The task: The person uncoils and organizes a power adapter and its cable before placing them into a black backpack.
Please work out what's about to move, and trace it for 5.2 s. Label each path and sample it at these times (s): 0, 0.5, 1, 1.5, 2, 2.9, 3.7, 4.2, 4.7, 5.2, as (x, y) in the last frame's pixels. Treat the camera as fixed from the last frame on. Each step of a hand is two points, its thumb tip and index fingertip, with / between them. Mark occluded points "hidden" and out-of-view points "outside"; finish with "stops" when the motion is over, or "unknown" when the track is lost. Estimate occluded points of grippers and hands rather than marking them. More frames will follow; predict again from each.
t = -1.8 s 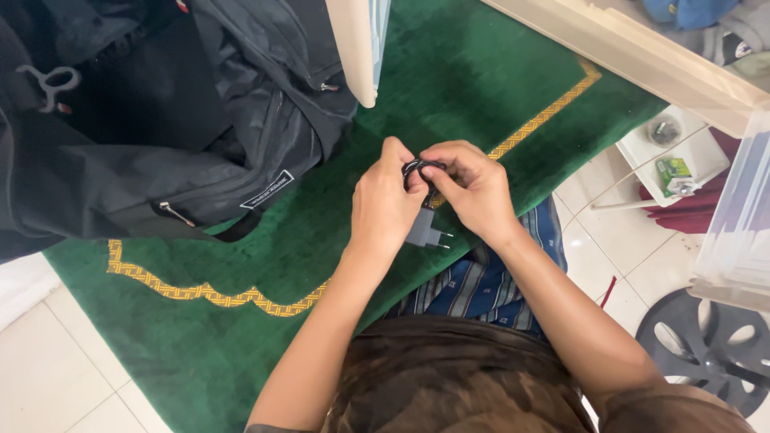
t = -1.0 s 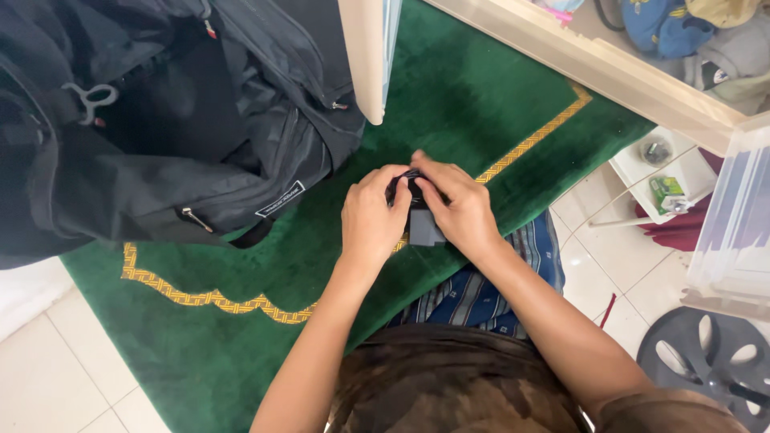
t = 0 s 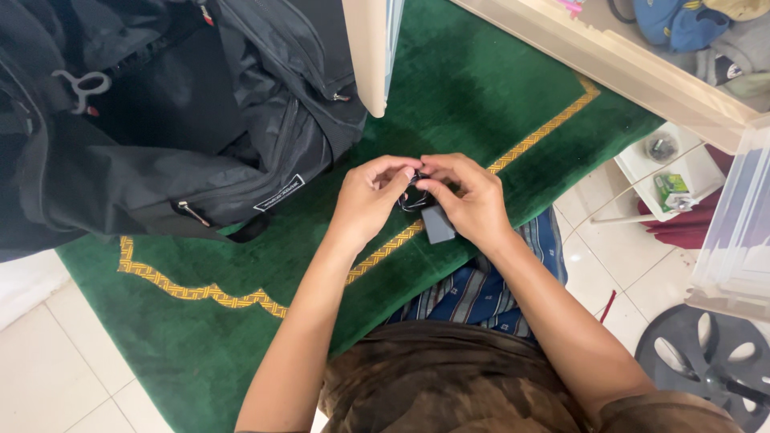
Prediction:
gray power adapter with coiled cable: (427, 206) (427, 211) (421, 208) (418, 199) (412, 194) (267, 226) outside outside outside outside
left hand: (409, 173)/(416, 169) (412, 173)/(397, 172) (407, 175)/(403, 170) (404, 213)/(399, 164) (393, 206)/(391, 163) (249, 242)/(212, 194) outside outside outside outside
right hand: (423, 182)/(424, 161) (416, 187)/(422, 181) (427, 201)/(424, 160) (434, 202)/(423, 172) (426, 192)/(416, 164) (301, 222)/(278, 187) outside outside outside outside

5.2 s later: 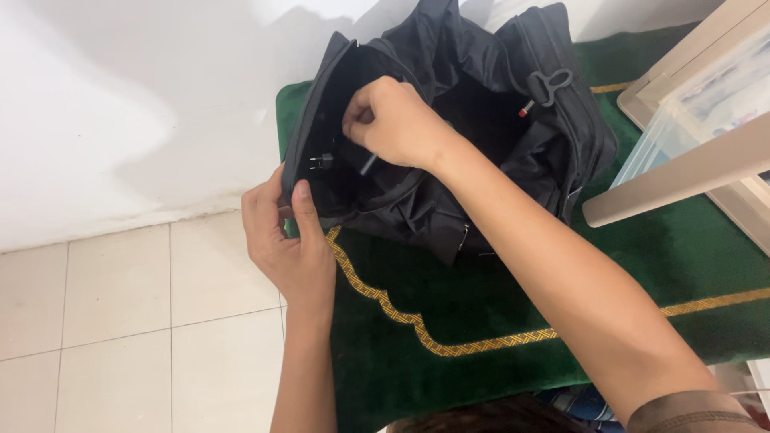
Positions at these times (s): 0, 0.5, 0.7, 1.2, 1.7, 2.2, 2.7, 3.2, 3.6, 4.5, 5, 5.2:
gray power adapter with coiled cable: (361, 154) (343, 165) (340, 165) hidden hidden hidden hidden hidden hidden hidden hidden hidden
black power cord with plug: outside outside outside outside outside outside outside outside outside outside (688, 229) (690, 281)
left hand: (302, 183)/(293, 164) (322, 183)/(311, 163) (316, 183)/(306, 164) (327, 186)/(313, 166) (386, 252)/(387, 245) (566, 305)/(572, 298) (663, 321)/(675, 318) (726, 272)/(744, 272) (746, 245)/(764, 245) (754, 231)/(764, 236) (750, 235)/(762, 236) (733, 281)/(745, 284)
right hand: (350, 130)/(347, 124) (340, 185)/(342, 176) (357, 192)/(333, 142) (377, 156)/(347, 155) (478, 243)/(461, 230) (592, 307)/(585, 297) (719, 322)/(709, 309) outside outside outside (714, 326)/(718, 304) outside

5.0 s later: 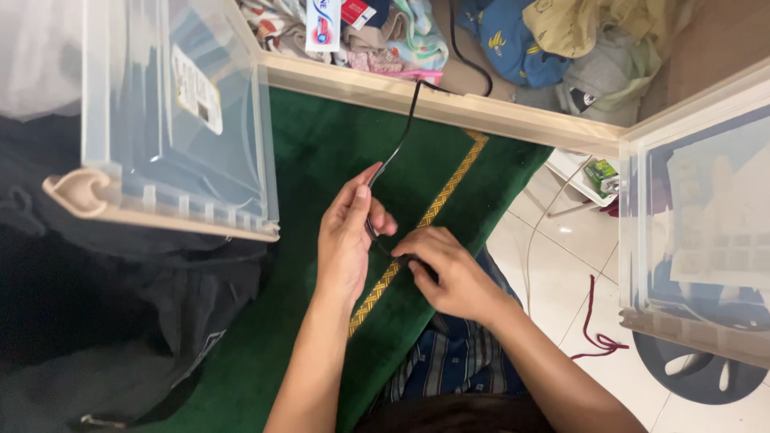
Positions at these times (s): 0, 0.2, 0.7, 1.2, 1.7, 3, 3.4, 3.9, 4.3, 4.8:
black power cord with plug: (395, 154) (424, 200) (358, 245) (370, 278) (328, 280) (315, 305) (317, 306) (383, 315) (395, 283) (399, 277)
left hand: (363, 184)/(383, 168) (381, 235)/(399, 223) (326, 244)/(354, 246) (348, 308)/(363, 304) (307, 328)/(302, 295) (288, 331)/(316, 337) (280, 344)/(302, 353) (302, 320)/(336, 325) (363, 303)/(367, 306) (387, 329)/(392, 326)
right hand: (414, 268)/(398, 253) (416, 243)/(408, 186) (366, 300)/(343, 289) (401, 274)/(391, 270) (400, 327)/(391, 309) (378, 361)/(345, 345) (344, 392)/(319, 376) (420, 308)/(418, 303) (381, 301)/(374, 266) (377, 296)/(396, 271)

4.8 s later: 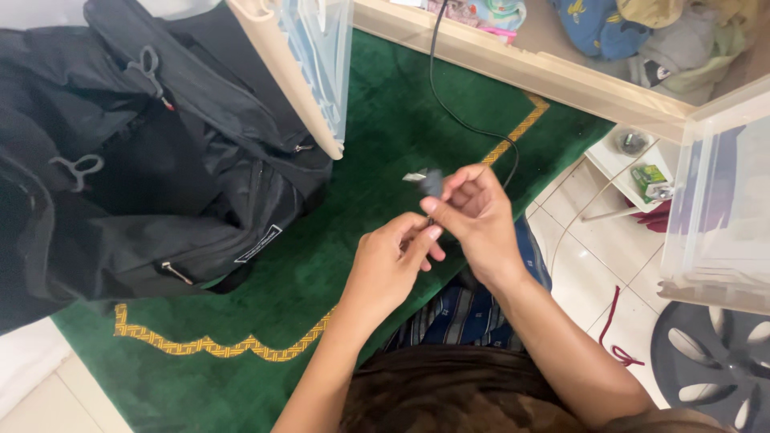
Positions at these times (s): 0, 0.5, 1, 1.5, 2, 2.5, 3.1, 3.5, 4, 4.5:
black power cord with plug: (443, 204) (438, 207) (400, 243) (410, 238) (397, 222) (393, 235) (403, 238) (371, 222) (375, 231) (369, 242)
left hand: (434, 233)/(437, 236) (422, 232)/(433, 237) (384, 198)/(404, 208) (379, 217)/(405, 237) (382, 211)/(412, 204) (369, 215)/(393, 208) (388, 261)/(400, 276) (369, 225)/(388, 214) (343, 222)/(370, 225) (338, 220)/(366, 225)
right hand: (428, 204)/(449, 183) (429, 208)/(429, 188) (406, 284)/(399, 267) (445, 227)/(457, 225) (423, 251)/(400, 213) (413, 275)/(406, 251) (425, 215)/(435, 206) (403, 246)/(386, 216) (424, 237)/(422, 224) (442, 229)/(414, 214)

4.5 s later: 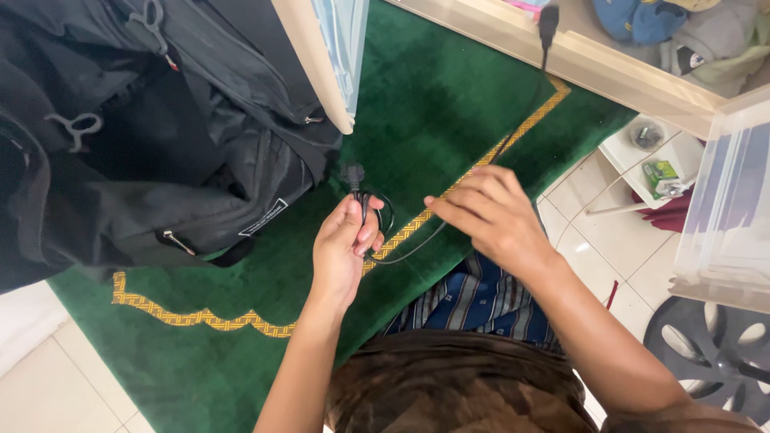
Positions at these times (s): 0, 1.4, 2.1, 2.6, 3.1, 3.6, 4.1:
black power cord with plug: (383, 223) (384, 199) (364, 218) (393, 222) (408, 225) stops
left hand: (351, 198)/(380, 205) (381, 199)/(393, 178) (335, 206)/(359, 197) (371, 215)/(380, 220) (392, 219)/(397, 227) (382, 214)/(397, 221) (386, 215)/(406, 218)
right hand: (459, 213)/(433, 195) (406, 227)/(401, 210) (480, 212)/(471, 190) (456, 200)/(478, 193) (443, 208)/(430, 206) (438, 221)/(429, 215) (437, 229)/(430, 215)

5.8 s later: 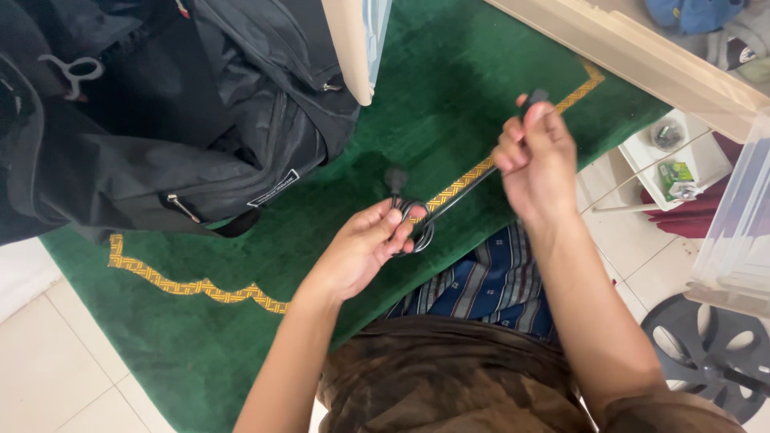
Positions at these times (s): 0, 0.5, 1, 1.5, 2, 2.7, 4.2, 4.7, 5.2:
black power cord with plug: (419, 218) (399, 225) (407, 204) (391, 202) (399, 206) (400, 191) (408, 200) (413, 204) (414, 210)
left hand: (398, 212)/(420, 209) (375, 207)/(397, 227) (389, 207)/(399, 223) (379, 200)/(379, 188) (393, 201)/(393, 207) (383, 200)/(374, 170) (390, 203)/(391, 174) (391, 196)/(398, 174) (392, 194)/(401, 172)
right hand: (545, 100)/(526, 97) (450, 171)/(435, 148) (407, 221)/(398, 185) (401, 199)/(404, 181) (402, 208)/(409, 197) (408, 197)/(416, 198) (405, 218)/(414, 183) (420, 206)/(424, 196) (435, 201)/(422, 196)

